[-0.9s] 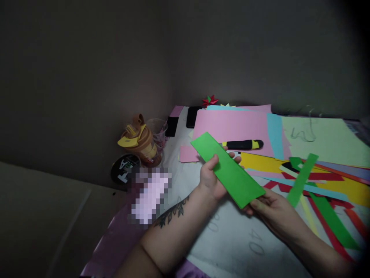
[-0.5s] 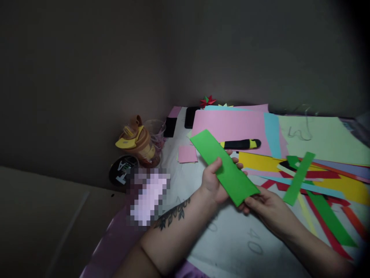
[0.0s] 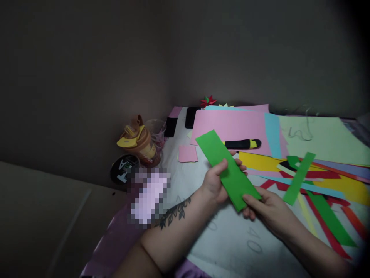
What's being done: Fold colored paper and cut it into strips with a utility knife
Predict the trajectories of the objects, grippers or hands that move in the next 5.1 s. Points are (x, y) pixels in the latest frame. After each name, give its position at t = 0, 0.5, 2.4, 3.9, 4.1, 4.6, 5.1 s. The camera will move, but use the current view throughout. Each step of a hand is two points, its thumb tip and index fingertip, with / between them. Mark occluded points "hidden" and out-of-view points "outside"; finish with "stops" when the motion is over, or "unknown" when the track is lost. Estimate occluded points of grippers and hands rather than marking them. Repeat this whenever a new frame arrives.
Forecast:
wide folded green paper strip: (228, 170) (243, 169) (223, 167) (215, 160) (217, 163) (228, 168) (230, 172)
left hand: (228, 160)/(234, 154) (217, 154)/(215, 143) (222, 155)/(225, 153) (212, 149)/(217, 148) (210, 146)/(221, 147) (225, 151)/(234, 150) (224, 152)/(235, 152)
right hand: (241, 195)/(241, 201) (266, 183)/(265, 181) (161, 190)/(158, 186) (188, 196)/(184, 190) (257, 217)/(253, 191) (245, 182)/(249, 179) (250, 193)/(240, 189)

